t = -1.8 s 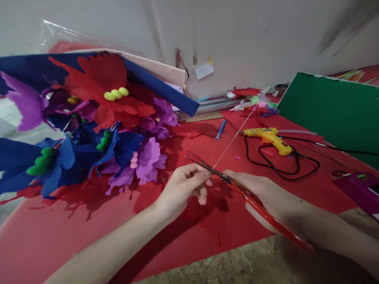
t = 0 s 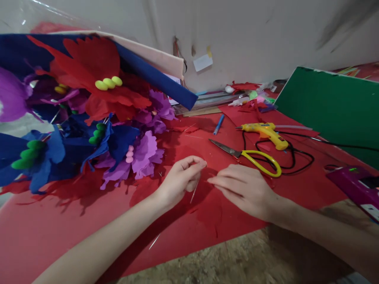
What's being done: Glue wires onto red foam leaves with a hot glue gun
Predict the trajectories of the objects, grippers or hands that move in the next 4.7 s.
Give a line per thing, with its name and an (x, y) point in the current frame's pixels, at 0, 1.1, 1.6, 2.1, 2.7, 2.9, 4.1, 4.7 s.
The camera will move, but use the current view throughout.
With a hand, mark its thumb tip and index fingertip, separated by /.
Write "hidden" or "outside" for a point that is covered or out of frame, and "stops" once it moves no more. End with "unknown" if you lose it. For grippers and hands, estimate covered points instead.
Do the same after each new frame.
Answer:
short thin silver wire: (196, 185) (213, 194) (224, 198) hidden hidden hidden (223, 202) (218, 198)
red scalloped foam leaf: (207, 215) (207, 215) (207, 215) (207, 215) (208, 197) (207, 191) (207, 197) (207, 197)
left hand: (208, 164)/(204, 170) (195, 211)/(201, 198) (192, 206)/(194, 207) (189, 208)/(198, 201) (191, 192)/(194, 195) (187, 192)/(200, 192) (187, 194)/(198, 189) (187, 195)/(197, 191)
right hand: (220, 183)/(209, 183) (231, 184)/(221, 184) (232, 188)/(230, 193) (233, 188)/(231, 191) (239, 219)/(243, 231) (230, 221)/(225, 226) (228, 191)/(221, 196) (222, 203)/(212, 178)

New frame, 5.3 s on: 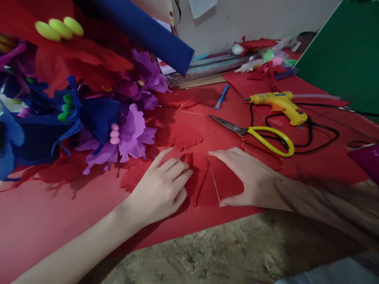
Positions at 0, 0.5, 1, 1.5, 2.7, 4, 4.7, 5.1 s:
short thin silver wire: (214, 181) (214, 178) (216, 179) (217, 176) (218, 173) (214, 176) stops
left hand: (183, 180)/(192, 175) (186, 184)/(191, 178) (187, 185)/(190, 178) (185, 182)/(191, 173) (194, 181)/(193, 170) stops
right hand: (217, 204)/(208, 154) (217, 199)/(207, 155) (222, 199)/(207, 154) (223, 185)/(212, 157) (216, 194)/(214, 157) (216, 180)/(207, 156) (215, 180)/(207, 155) (214, 183)/(208, 156)

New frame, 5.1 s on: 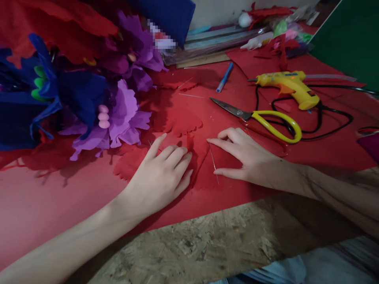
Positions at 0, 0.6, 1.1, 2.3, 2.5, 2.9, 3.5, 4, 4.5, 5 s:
yellow hot glue gun: (291, 84) (291, 84) (291, 84) (291, 84) (291, 84) (290, 83) (309, 49) (321, 43) (319, 44) (266, 130)
red scalloped foam leaf: (201, 163) (202, 163) (202, 164) (205, 172) stops
left hand: (191, 168)/(191, 157) (192, 168)/(192, 156) (191, 166)/(190, 156) (214, 188)/(212, 151) (214, 188)/(212, 151) (215, 187)/(212, 153) (213, 188)/(211, 154) (214, 187)/(211, 152) stops
right hand: (213, 171)/(207, 143) (214, 175)/(208, 146) (227, 156)/(216, 155) (227, 159)/(214, 158) (239, 143)/(224, 144) (298, 85)/(298, 89) (302, 80)/(308, 63) (308, 80)/(313, 63) (283, 96)/(308, 81) (259, 148)/(280, 140)

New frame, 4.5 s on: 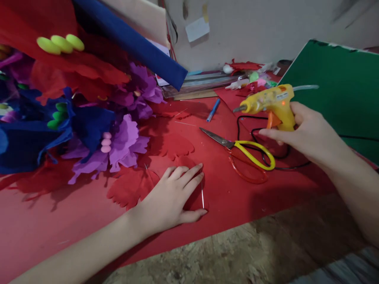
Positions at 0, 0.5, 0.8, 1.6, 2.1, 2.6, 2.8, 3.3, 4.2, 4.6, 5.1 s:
yellow hot glue gun: (274, 102) (245, 159) (241, 162) (240, 164) (241, 159) (241, 156) (240, 153) (241, 149) (243, 155) (235, 168) (237, 166)
left hand: (205, 211)/(202, 176) (207, 212)/(202, 174) (207, 213)/(202, 173) (208, 215)/(202, 175) (206, 213)/(197, 186) stops
right hand: (255, 134)/(272, 122) (241, 175)/(256, 168) (243, 176)/(253, 171) (246, 175)/(257, 177) (248, 173)/(259, 173) (245, 170)/(257, 170) (245, 168)/(257, 169) (247, 161)/(257, 164) (234, 181)/(258, 168) (231, 194)/(250, 177) (232, 193)/(249, 174)

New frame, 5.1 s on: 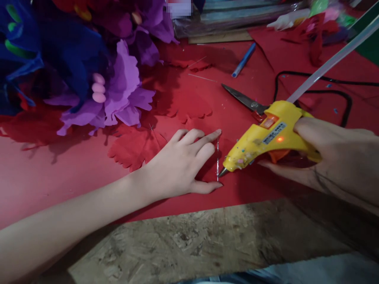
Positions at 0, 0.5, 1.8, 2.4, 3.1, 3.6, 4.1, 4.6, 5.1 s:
yellow hot glue gun: (273, 133) (273, 127) (279, 114) (296, 101) (319, 69) (308, 81) (306, 84) stops
red scalloped foam leaf: (211, 166) (211, 166) (211, 165) (210, 166) (211, 153) (224, 156) (223, 163) stops
left hand: (219, 184)/(208, 156) (219, 185)/(209, 156) (219, 185)/(207, 159) (219, 187)/(206, 160) (208, 137)/(211, 112) (215, 222)/(216, 150) (219, 216)/(227, 150) (216, 207)/(225, 151) (214, 208)/(234, 167)
right hand: (263, 165)/(288, 145) (262, 155)/(288, 138) (265, 146)/(304, 134) (272, 134)/(311, 124) (317, 100)/(320, 84) (307, 103)/(307, 96) (309, 104)/(304, 95) (304, 105)/(304, 95) (303, 105)/(304, 97)

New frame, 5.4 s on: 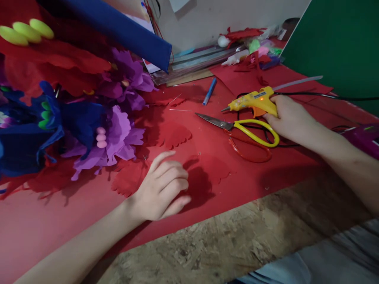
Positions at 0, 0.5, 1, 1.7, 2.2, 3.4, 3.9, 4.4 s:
red scalloped foam leaf: (206, 175) (206, 175) (205, 177) (203, 178) (202, 178) stops
left hand: (188, 195)/(191, 191) (184, 176)/(202, 167) (193, 200)/(205, 191) (192, 196)/(203, 188) (189, 189)/(197, 188) (216, 200)/(205, 160) (212, 199)/(204, 160) (205, 191)/(200, 157)
right hand: (263, 116)/(263, 108) (271, 104)/(270, 90) (215, 184)/(201, 170) (212, 181)/(200, 161) (218, 206)/(201, 190) (198, 119)/(194, 122) (175, 114)/(178, 105) (182, 100)/(180, 101)

